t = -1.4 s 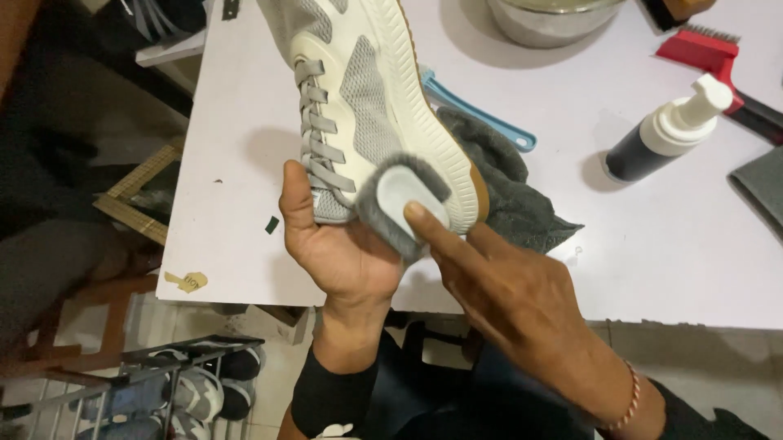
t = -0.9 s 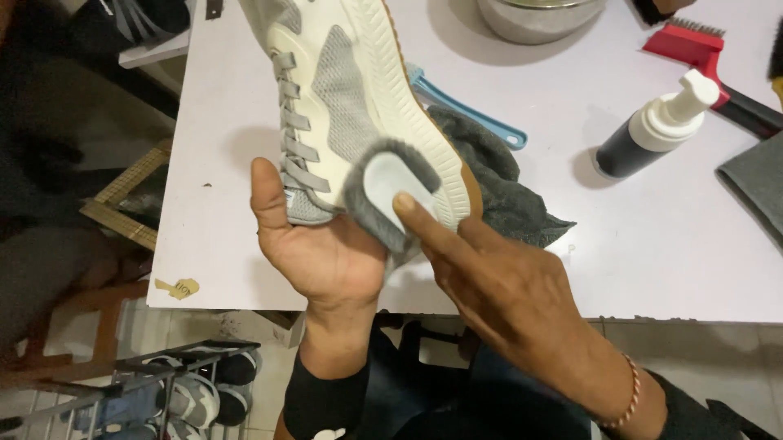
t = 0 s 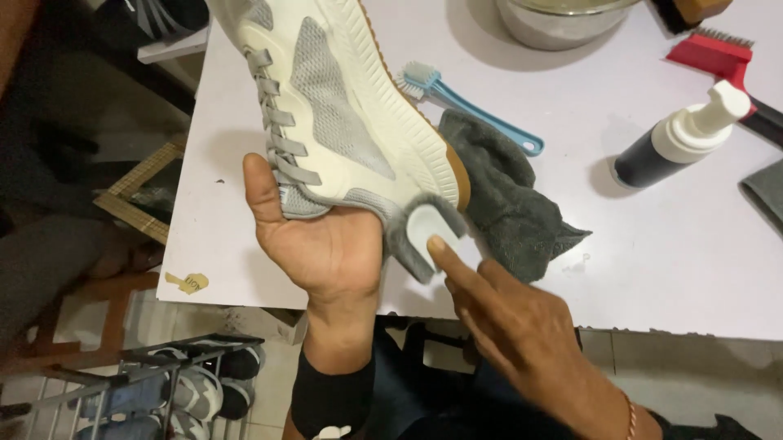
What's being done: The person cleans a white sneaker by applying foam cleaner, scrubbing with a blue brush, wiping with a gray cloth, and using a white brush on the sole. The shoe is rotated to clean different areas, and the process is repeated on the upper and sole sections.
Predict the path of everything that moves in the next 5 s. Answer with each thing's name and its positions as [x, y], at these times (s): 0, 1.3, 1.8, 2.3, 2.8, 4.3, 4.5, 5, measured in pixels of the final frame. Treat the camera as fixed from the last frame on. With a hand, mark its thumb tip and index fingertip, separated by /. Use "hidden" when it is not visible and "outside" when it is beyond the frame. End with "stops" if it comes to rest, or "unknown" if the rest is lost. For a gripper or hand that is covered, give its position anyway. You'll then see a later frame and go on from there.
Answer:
white and gray sneaker: [343, 110] [333, 105] [348, 117] [363, 123] [368, 118] [398, 128] [406, 134] [408, 135]
white long-handled brush with gray head: [433, 241] [439, 209] [444, 219] [440, 174] [437, 203] [458, 155] [467, 99] [474, 119]
left hand: [245, 161]/[282, 100] [236, 159]/[273, 97] [255, 166]/[293, 106] [276, 168]/[316, 113] [281, 168]/[324, 113] [320, 178]/[364, 121] [333, 184]/[374, 129] [339, 187]/[371, 134]
right hand: [459, 300]/[440, 246] [465, 270]/[447, 214] [467, 282]/[450, 220] [458, 251]/[447, 185] [459, 272]/[443, 200] [464, 221]/[465, 152] [474, 199]/[479, 112] [478, 207]/[482, 123]

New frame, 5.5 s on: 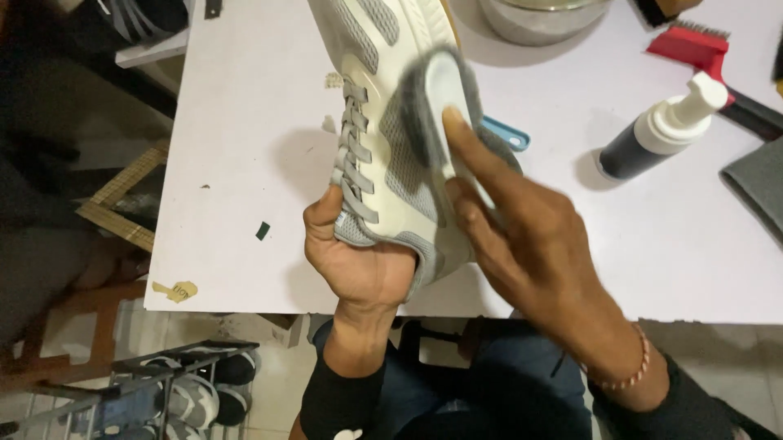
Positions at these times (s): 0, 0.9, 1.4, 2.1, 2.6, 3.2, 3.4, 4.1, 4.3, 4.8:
white and gray sneaker: [391, 134] [401, 157] [401, 182] [370, 136] [344, 126] [330, 128] [333, 129] [330, 138] [321, 137] [284, 134]
white long-handled brush with gray head: [447, 116] [468, 134] [458, 150] [470, 209] [436, 191] [439, 185] [441, 174] [467, 200] [462, 220] [441, 217]
left hand: [332, 189]/[362, 136] [309, 168]/[364, 125] [392, 223]/[381, 265] [362, 168]/[397, 169] [343, 175]/[374, 169] [335, 175]/[348, 180] [330, 173]/[337, 157] [315, 151]/[316, 121] [319, 156]/[306, 117] [330, 165]/[337, 219]
right hand: [458, 207]/[458, 122] [476, 196]/[474, 120] [466, 209]/[463, 145] [495, 265]/[478, 212] [465, 252]/[455, 195] [463, 247]/[449, 192] [461, 243]/[448, 193] [485, 260]/[473, 209] [481, 272]/[468, 226] [468, 263]/[449, 215]

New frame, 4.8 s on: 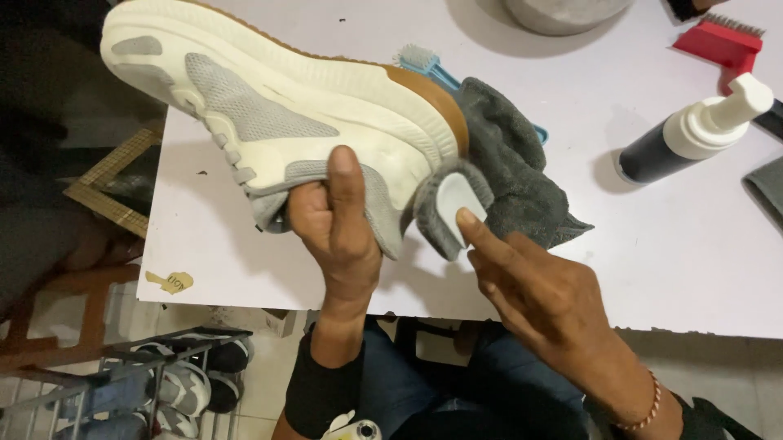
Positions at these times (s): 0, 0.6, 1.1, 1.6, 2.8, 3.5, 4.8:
white and gray sneaker: [294, 116] [296, 105] [319, 108] [319, 111] [312, 112] [313, 123] [324, 116]
white long-handled brush with gray head: [460, 211] [443, 225] [463, 178] [466, 179] [432, 238] [466, 198] [445, 211]
left hand: [345, 153]/[350, 212] [353, 153]/[371, 176] [379, 160]/[377, 217] [374, 159]/[373, 214] [349, 151]/[379, 172] [351, 161]/[348, 221] [360, 154]/[387, 156]
right hand: [485, 261]/[471, 211] [481, 273]/[460, 221] [490, 252]/[474, 198] [491, 255]/[472, 201] [479, 272]/[460, 232] [484, 260]/[478, 211] [478, 260]/[463, 219]

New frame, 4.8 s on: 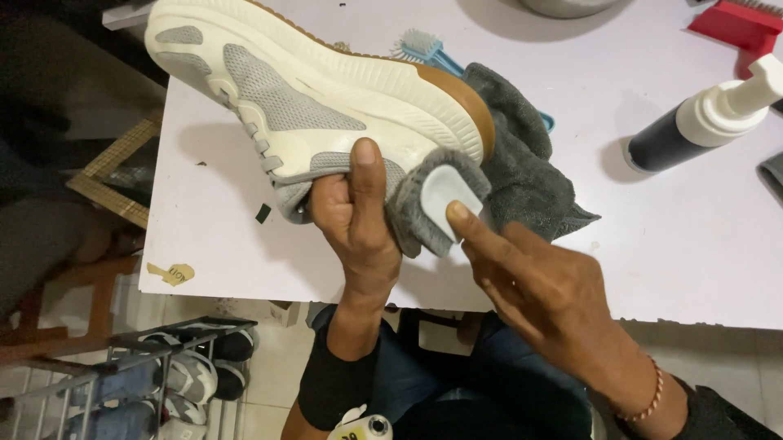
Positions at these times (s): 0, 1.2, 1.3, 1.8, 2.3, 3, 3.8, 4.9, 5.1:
white and gray sneaker: [324, 108] [310, 108] [336, 107] [309, 108] [330, 133] [333, 156] [346, 119] [363, 160] [342, 153]
white long-handled brush with gray head: [449, 205] [477, 208] [478, 165] [460, 224] [590, 148] [589, 192] stops
crumpled dark gray cloth: [524, 159] [524, 159] [524, 159] [524, 159] [524, 159] [496, 156] [370, 172] [367, 123] [360, 138]
left hand: [362, 147]/[389, 150] [314, 240]/[385, 168] [348, 250]/[409, 175] [290, 212]/[352, 195] [279, 199]/[328, 204] [305, 223]/[355, 180] [336, 214]/[410, 187] [331, 200]/[379, 217] [326, 200]/[358, 153]
right hand: [481, 255]/[467, 214] [512, 270]/[483, 207] [507, 248]/[486, 183] [498, 278]/[471, 231] [600, 220]/[601, 153] [533, 183]/[536, 162] [391, 215]/[393, 172] [371, 129]/[372, 67] [360, 167]/[366, 123]

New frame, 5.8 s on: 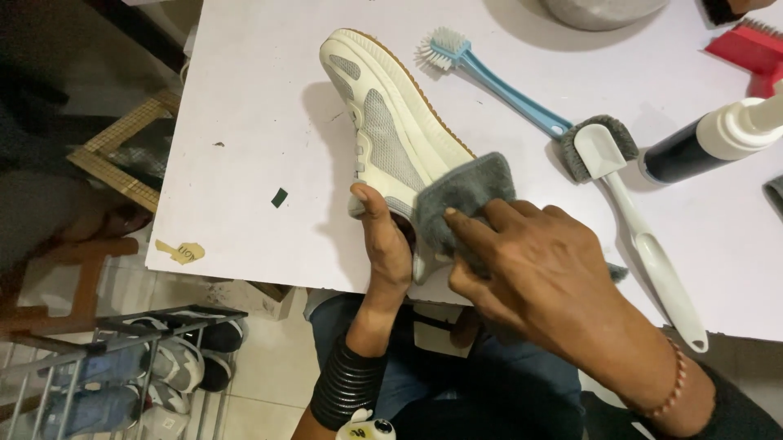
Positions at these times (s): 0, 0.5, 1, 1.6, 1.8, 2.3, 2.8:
white and gray sneaker: [404, 144] [394, 137] [397, 134] [423, 137] [440, 135] [427, 135] [411, 114]
crumpled dark gray cloth: [467, 202] [459, 131] [442, 127] [475, 133] [500, 172] [475, 141] [489, 203]
left hand: [362, 190]/[380, 185] [381, 164]/[392, 136] [405, 174]/[388, 143] [429, 178]/[398, 129] [434, 187]/[402, 133] [432, 167]/[405, 121] [404, 138]/[377, 107]
right hand: [454, 265]/[453, 220] [458, 174]/[452, 112] [436, 166]/[430, 125] [463, 165]/[464, 133] [489, 210]/[486, 193] [458, 177]/[458, 127] [477, 246]/[463, 209]

